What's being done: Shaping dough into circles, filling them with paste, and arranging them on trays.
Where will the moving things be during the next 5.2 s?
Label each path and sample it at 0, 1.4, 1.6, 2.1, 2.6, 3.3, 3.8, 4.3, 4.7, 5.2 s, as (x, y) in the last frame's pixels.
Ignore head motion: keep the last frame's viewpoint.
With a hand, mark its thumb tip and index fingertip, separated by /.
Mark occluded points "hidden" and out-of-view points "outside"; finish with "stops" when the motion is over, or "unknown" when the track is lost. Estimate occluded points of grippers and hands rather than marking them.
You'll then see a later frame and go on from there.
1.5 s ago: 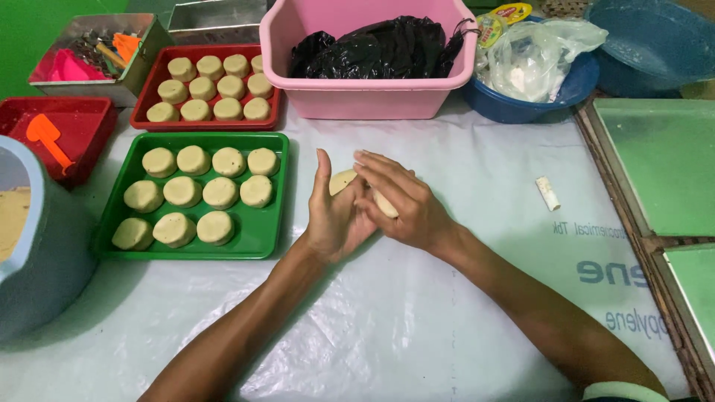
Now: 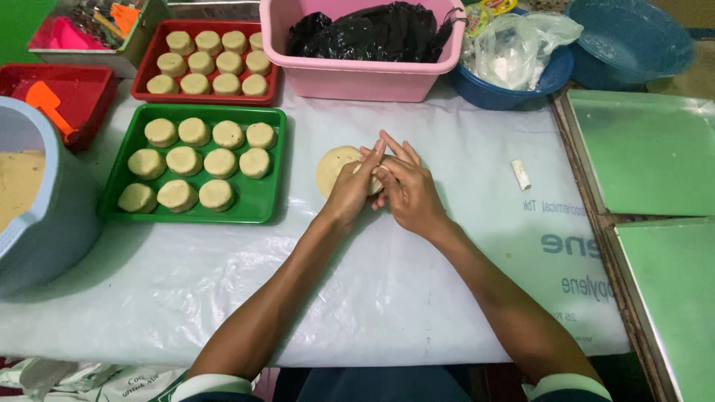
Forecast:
small beige dough ball: (375, 181) (351, 173) (349, 166) (351, 157) (344, 163) (374, 167) (426, 165) (430, 171) (417, 185) (375, 178)
left hand: (381, 143)/(389, 180) (338, 120)/(352, 163) (337, 123)/(357, 156) (361, 145)/(370, 128) (328, 122)/(351, 165) (348, 123)/(384, 151) (340, 131)/(386, 137) (339, 132)/(386, 144) (356, 138)/(388, 148) (384, 158)/(392, 150)
right hand: (373, 167)/(362, 168) (385, 166)/(381, 155) (378, 165)/(375, 156) (372, 190)/(374, 188) (363, 206)/(371, 207) (379, 179)/(381, 144) (413, 145)/(407, 123) (415, 140)/(408, 183) (413, 149)/(411, 190) (365, 190)/(366, 172)

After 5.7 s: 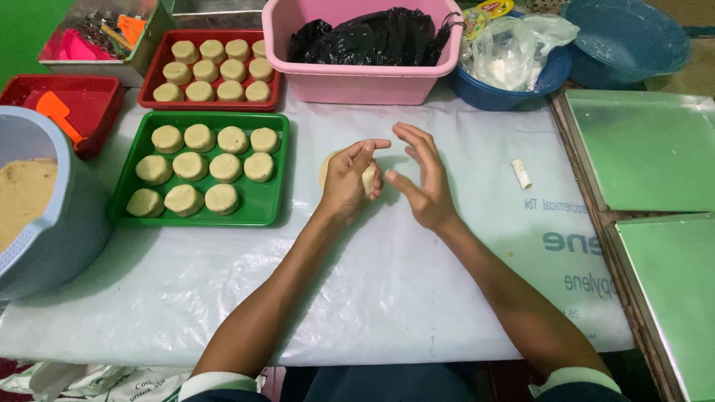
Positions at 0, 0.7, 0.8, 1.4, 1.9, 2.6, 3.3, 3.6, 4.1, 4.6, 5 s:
small beige dough ball: (365, 176) (364, 177) (360, 177) (403, 172) (413, 173) (398, 160) (367, 166) (371, 176) (369, 172) (362, 179) (375, 183)
left hand: (368, 142)/(385, 142) (373, 142)/(367, 181) (361, 137)/(365, 178) (338, 132)/(388, 142) (347, 136)/(381, 148) (365, 142)/(390, 147) (390, 157)/(397, 159) (374, 143)/(379, 188) (389, 171)/(394, 141) (377, 142)/(372, 187) (372, 143)/(384, 183)
right hand: (385, 174)/(392, 127) (403, 158)/(394, 136) (392, 169)/(388, 140) (387, 165)/(384, 138) (385, 164)/(393, 175) (386, 172)/(384, 152) (378, 192)/(383, 133) (383, 186)/(384, 137) (397, 168)/(395, 138) (402, 160)/(393, 142) (390, 171)/(387, 147)

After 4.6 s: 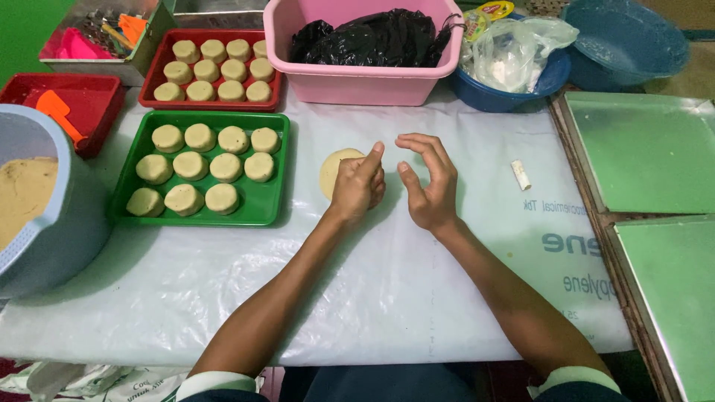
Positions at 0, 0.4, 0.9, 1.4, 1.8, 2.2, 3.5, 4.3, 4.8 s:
small beige dough ball: (363, 179) (376, 183) (403, 177) (428, 159) (431, 161) (385, 167) (367, 173) stops
left hand: (377, 142)/(373, 187) (372, 143)/(384, 183) (346, 143)/(394, 147) (354, 140)/(386, 141) (362, 145)/(392, 145) (375, 154)/(391, 149) (387, 154)/(388, 182) (384, 149)/(373, 189) (385, 144)/(373, 187)
right hand: (403, 160)/(394, 142) (391, 171)/(387, 147) (384, 166)/(383, 136) (416, 140)/(399, 154) (420, 137)/(413, 173) (376, 183)/(376, 137) (396, 172)/(399, 129) (400, 167)/(397, 134) (397, 166)/(392, 141)

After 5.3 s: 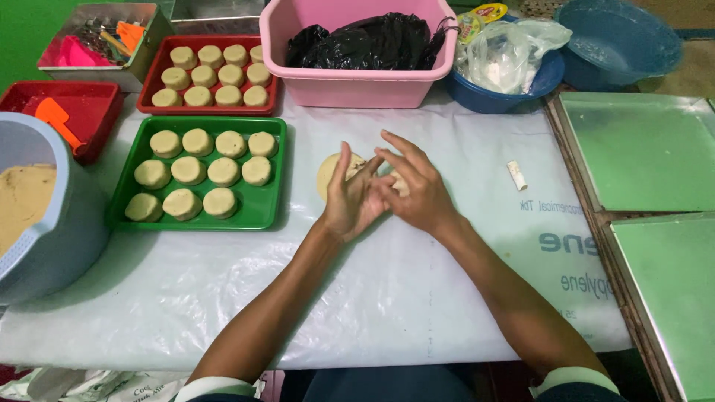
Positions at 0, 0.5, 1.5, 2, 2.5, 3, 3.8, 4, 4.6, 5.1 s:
small beige dough ball: (400, 183) (430, 161) (378, 175) (362, 175) (357, 176) (363, 172) (367, 176) (367, 177) (390, 189) (424, 166)
left hand: (338, 144)/(394, 153) (338, 138)/(382, 148) (368, 152)/(389, 153) (389, 167)/(392, 160) (381, 155)/(369, 191) (385, 162)/(394, 163) (387, 153)/(383, 193) (387, 154)/(389, 191) (324, 141)/(399, 158) (339, 144)/(389, 153)
right hand: (379, 178)/(377, 149) (420, 139)/(407, 127) (370, 194)/(369, 161) (366, 201)/(376, 137) (383, 175)/(380, 148) (394, 168)/(385, 148) (403, 159)/(385, 150) (404, 157)/(386, 149) (371, 179)/(360, 164) (422, 131)/(404, 161)

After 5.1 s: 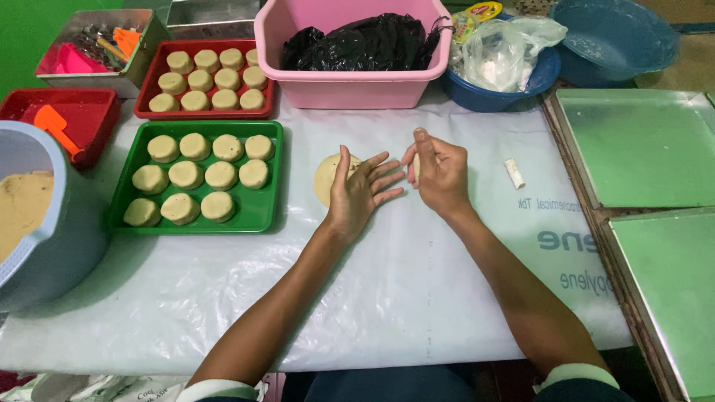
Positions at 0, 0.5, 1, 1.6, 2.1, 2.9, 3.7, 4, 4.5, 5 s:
small beige dough ball: (422, 166) (417, 171) (371, 185) (352, 184) (355, 182) (416, 164) (421, 176) (374, 180) (364, 187) (357, 181)
left hand: (338, 145)/(388, 154) (359, 148)/(393, 153) (374, 162)/(384, 162) (351, 143)/(352, 193) (353, 146)/(353, 191) (333, 143)/(379, 155) (351, 147)/(389, 160) (361, 152)/(375, 145) (370, 156)/(379, 177) (356, 145)/(354, 188)
right hand: (420, 131)/(403, 162) (425, 136)/(411, 158) (365, 192)/(358, 164) (380, 176)/(376, 151) (373, 184)/(368, 158) (404, 153)/(395, 126) (403, 150)/(402, 190) (373, 185)/(362, 160) (362, 195)/(363, 159) (375, 184)/(369, 160)

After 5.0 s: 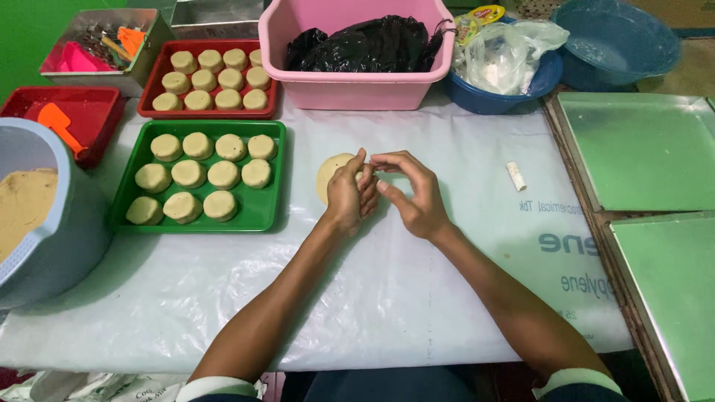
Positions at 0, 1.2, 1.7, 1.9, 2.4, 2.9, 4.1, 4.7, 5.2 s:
small beige dough ball: (359, 181) (408, 183) (375, 178) (368, 187) (363, 183) (367, 177) (379, 180) (427, 159) (411, 170)
left hand: (358, 145)/(356, 188) (342, 144)/(383, 154) (353, 151)/(377, 150) (382, 170)/(388, 156) (377, 161)/(388, 158) (398, 184)/(386, 152) (353, 153)/(387, 155) (364, 154)/(387, 151) (360, 157)/(382, 150)
right hand: (376, 184)/(371, 160) (381, 162)/(403, 197) (368, 195)/(361, 171) (361, 198)/(352, 156) (372, 187)/(384, 135) (390, 175)/(389, 139) (367, 194)/(367, 156) (422, 134)/(402, 142) (420, 141)/(400, 170)

